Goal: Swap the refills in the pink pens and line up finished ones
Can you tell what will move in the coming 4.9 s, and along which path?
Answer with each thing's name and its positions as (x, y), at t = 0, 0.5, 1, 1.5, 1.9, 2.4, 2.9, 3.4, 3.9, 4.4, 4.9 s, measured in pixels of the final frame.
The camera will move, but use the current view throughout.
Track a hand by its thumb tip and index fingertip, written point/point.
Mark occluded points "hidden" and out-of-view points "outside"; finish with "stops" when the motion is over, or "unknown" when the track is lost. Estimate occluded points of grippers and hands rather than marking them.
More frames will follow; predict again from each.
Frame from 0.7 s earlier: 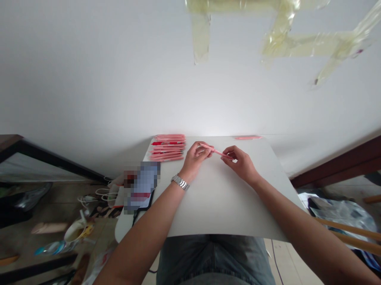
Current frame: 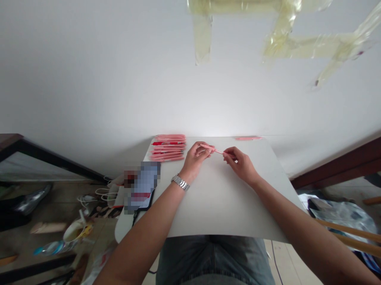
pink pen: (213, 150) (215, 150) (215, 150) (216, 151) (216, 151) (217, 150) (216, 153) (217, 151) (223, 155) (226, 157) (223, 163)
left hand: (211, 150)/(208, 148) (211, 150)/(208, 148) (207, 146)/(208, 147) (207, 146)/(209, 143) (207, 145)/(209, 144) (206, 145)/(209, 142) (206, 145)/(210, 144) (206, 145)/(209, 142) (211, 151)/(211, 146) (224, 162)/(224, 162) (225, 164)/(224, 163)
right hand: (225, 156)/(225, 156) (225, 155)/(226, 157) (224, 156)/(226, 156) (225, 155)/(225, 158) (225, 155)/(225, 157) (224, 157)/(226, 156) (224, 158)/(224, 163) (224, 157)/(223, 160) (227, 156)/(228, 155) (228, 155)/(228, 158) (226, 156)/(227, 144)

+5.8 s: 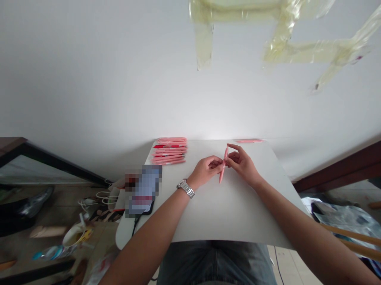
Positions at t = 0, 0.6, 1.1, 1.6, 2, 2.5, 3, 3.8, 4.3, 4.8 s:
pink pen: (224, 165) (227, 159) (254, 147) (255, 142) (251, 144) (254, 146) (255, 142) stops
left hand: (226, 166)/(225, 165) (224, 164)/(222, 162) (214, 157)/(214, 158) stops
right hand: (226, 160)/(227, 146) (231, 154)/(229, 157) (251, 140)/(253, 142) (252, 145)/(248, 142) (253, 146)/(250, 143) (258, 146)/(258, 145) (255, 142)/(256, 142) (257, 146)/(255, 144) (256, 143)/(254, 140) (255, 141)/(252, 140)

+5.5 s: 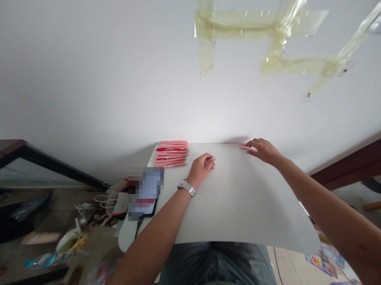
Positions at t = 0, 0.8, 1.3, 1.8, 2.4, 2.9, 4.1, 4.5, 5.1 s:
left hand: (215, 159)/(215, 162) (215, 159)/(215, 162) (215, 159)/(216, 162) (215, 159)/(216, 162) (211, 158)/(211, 161) (210, 159)/(212, 162) (185, 153)/(185, 149) (186, 155)/(187, 151) (185, 154)/(188, 151)
right hand: (248, 150)/(246, 148) (251, 149)/(248, 148) (252, 149)/(249, 149) (246, 148)/(246, 149) (225, 159)/(229, 163) stops

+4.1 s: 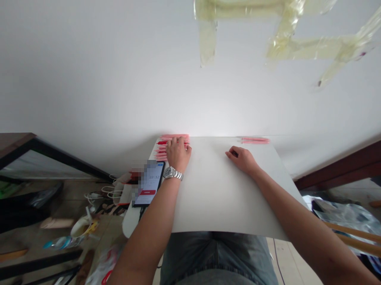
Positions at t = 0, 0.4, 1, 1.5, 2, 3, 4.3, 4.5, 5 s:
pink pen: hidden hidden hidden (185, 138) (204, 142) (218, 147) (220, 153) stops
left hand: (186, 146)/(186, 142) (186, 149)/(188, 144) (186, 148)/(189, 144) (194, 143)/(197, 141) (204, 141)/(200, 140) (209, 147)/(207, 145) (214, 148)/(220, 152) stops
right hand: (227, 153)/(231, 157) (227, 153)/(231, 157) (227, 153)/(231, 157) (227, 153)/(231, 157) (230, 149)/(230, 148) (230, 150)/(230, 150) (224, 157)/(221, 161) stops

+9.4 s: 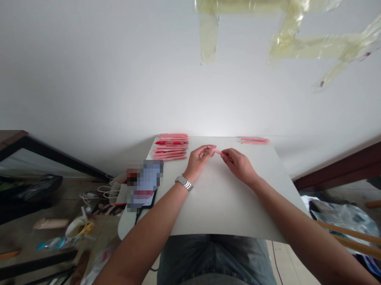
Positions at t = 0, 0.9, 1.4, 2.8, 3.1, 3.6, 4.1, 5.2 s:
pink pen: (217, 152) (216, 151) (216, 151) (216, 151) (212, 149) (211, 148) (207, 147) (200, 150)
left hand: (214, 149)/(217, 147) (214, 149)/(216, 148) (214, 149)/(216, 148) (214, 149)/(216, 149) (210, 146)/(211, 148) (210, 146)/(211, 146) (206, 144)/(208, 144) (206, 152)/(205, 150)

